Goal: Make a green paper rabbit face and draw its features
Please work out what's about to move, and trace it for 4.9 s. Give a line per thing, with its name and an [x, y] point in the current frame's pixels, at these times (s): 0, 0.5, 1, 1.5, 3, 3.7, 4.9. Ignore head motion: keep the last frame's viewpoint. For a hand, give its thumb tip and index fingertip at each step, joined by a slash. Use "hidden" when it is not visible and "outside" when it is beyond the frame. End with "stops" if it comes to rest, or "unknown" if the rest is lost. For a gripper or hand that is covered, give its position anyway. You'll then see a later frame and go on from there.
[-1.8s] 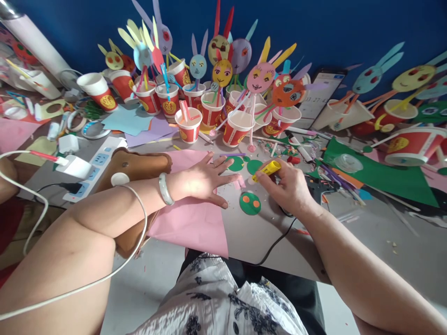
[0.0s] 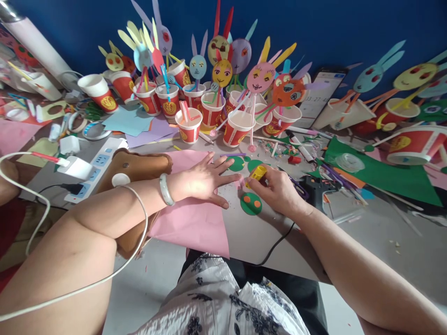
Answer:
yellow glue stick: [257, 174] [261, 173] [266, 169] [264, 169] [256, 172] [258, 173] [261, 188]
right hand: [248, 177]/[258, 183] [252, 176]/[262, 181] [253, 173]/[264, 179] [252, 173]/[264, 179] [249, 173]/[260, 180] [247, 177]/[254, 180] [252, 195]/[248, 195]

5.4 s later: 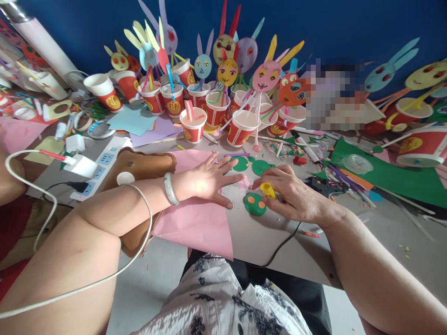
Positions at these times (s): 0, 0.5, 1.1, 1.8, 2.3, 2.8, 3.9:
yellow glue stick: [271, 185] [276, 180] [262, 175] [269, 172] [269, 171] [263, 173] [271, 169]

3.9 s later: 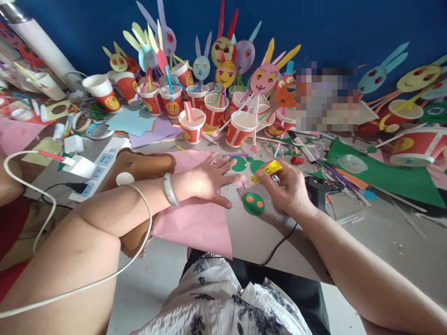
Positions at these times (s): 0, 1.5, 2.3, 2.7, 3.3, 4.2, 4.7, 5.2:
yellow glue stick: [268, 169] [323, 153] [319, 147] [301, 160] [291, 165] [298, 163] stops
small pink paper ear: hidden hidden hidden hidden hidden [244, 181] [239, 178] [263, 166]
right hand: [252, 171]/[259, 179] [310, 156]/[319, 146] [314, 153]/[318, 142] [298, 162]/[299, 157] [291, 167]/[288, 164] [246, 175]/[244, 176] [237, 175]/[237, 177] [271, 162]/[272, 165]

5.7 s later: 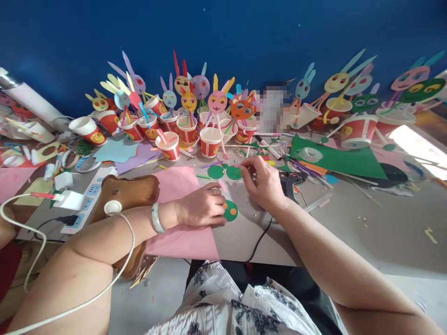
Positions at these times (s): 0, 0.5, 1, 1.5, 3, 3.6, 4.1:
green paper face with orange eyes: [229, 210] [229, 212] [229, 210] [223, 193] [223, 200] [221, 202] [222, 197]
small pink paper ear: [240, 167] [236, 167] [234, 172] [229, 178] [221, 183] [221, 184] [221, 180]
left hand: [228, 220]/[217, 214] [231, 222]/[224, 203] [228, 210]/[224, 203] [227, 191]/[223, 190] [228, 199]/[223, 195] [226, 200]/[219, 196] [226, 194]/[217, 192]
right hand: [241, 167]/[242, 169] [238, 168]/[238, 171] [237, 168]/[240, 171] [227, 172]/[232, 172] [225, 183]/[224, 171] [224, 183]/[225, 173] [225, 177]/[224, 163]

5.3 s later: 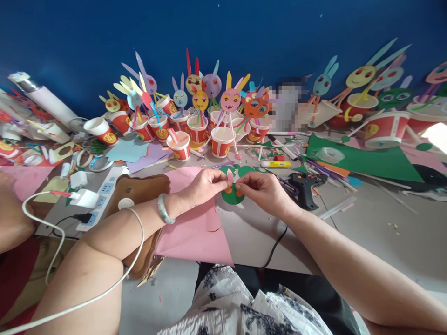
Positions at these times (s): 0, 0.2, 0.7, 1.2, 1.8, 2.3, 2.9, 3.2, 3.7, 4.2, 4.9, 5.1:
green paper face with orange eyes: [233, 193] [234, 193] [233, 191] [223, 175] [223, 179] [226, 183] [225, 180] [228, 186] [229, 189] stops
small pink paper ear: [230, 176] [231, 176] [229, 174] [215, 159] [217, 163] [221, 166] [218, 164] [221, 169] [223, 173] stops
small pink paper ear: hidden hidden hidden [235, 189] [235, 189] [237, 189] [239, 175] stops
left hand: [237, 181]/[226, 190] [235, 183]/[226, 190] [233, 182]/[227, 188] [222, 168]/[215, 174] [223, 173]/[217, 175] [227, 177]/[222, 176] [225, 175]/[221, 176] [231, 180]/[226, 179] [237, 185]/[225, 184] [237, 186]/[226, 186] [234, 185]/[225, 185] [232, 185]/[225, 187]
right hand: [234, 184]/[237, 190] [234, 183]/[237, 189] [234, 183]/[238, 187] [243, 172]/[244, 175] [233, 182]/[233, 182] [234, 181]/[234, 182] [242, 166]/[245, 171] [240, 170]/[246, 171] [235, 175]/[243, 172] [235, 175]/[243, 172] [231, 182]/[241, 171] [231, 184]/[240, 171]

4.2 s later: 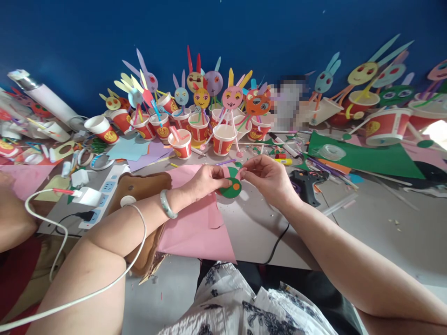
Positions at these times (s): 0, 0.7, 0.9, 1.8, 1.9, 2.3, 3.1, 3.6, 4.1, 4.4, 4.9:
green paper face with orange eyes: [231, 188] [232, 189] [231, 190] [228, 183] [228, 183] [226, 186] [226, 188] [227, 182] [225, 184] [225, 185] [226, 177]
small pink paper ear: [226, 171] [226, 172] [224, 173] [219, 166] [219, 166] [217, 169] [218, 170] [218, 164] [216, 166] [216, 166] [218, 160]
small pink paper ear: [240, 174] [240, 173] [239, 174] [234, 167] [234, 167] [232, 168] [232, 171] [234, 165] [231, 166] [231, 165] [233, 161]
left hand: [239, 183]/[228, 183] [237, 183]/[227, 183] [234, 182]/[227, 185] [235, 176]/[225, 179] [235, 176]/[226, 179] [237, 176]/[225, 182] [237, 178]/[222, 186] [232, 169]/[218, 180] [236, 172]/[219, 180] [236, 174]/[222, 180] [239, 176]/[228, 175]
right hand: [237, 172]/[245, 169] [234, 179]/[243, 168] [233, 181]/[242, 169] [234, 178]/[237, 182] [234, 179]/[238, 183] [232, 181]/[235, 183] [237, 171]/[236, 175] [233, 177]/[239, 185] stops

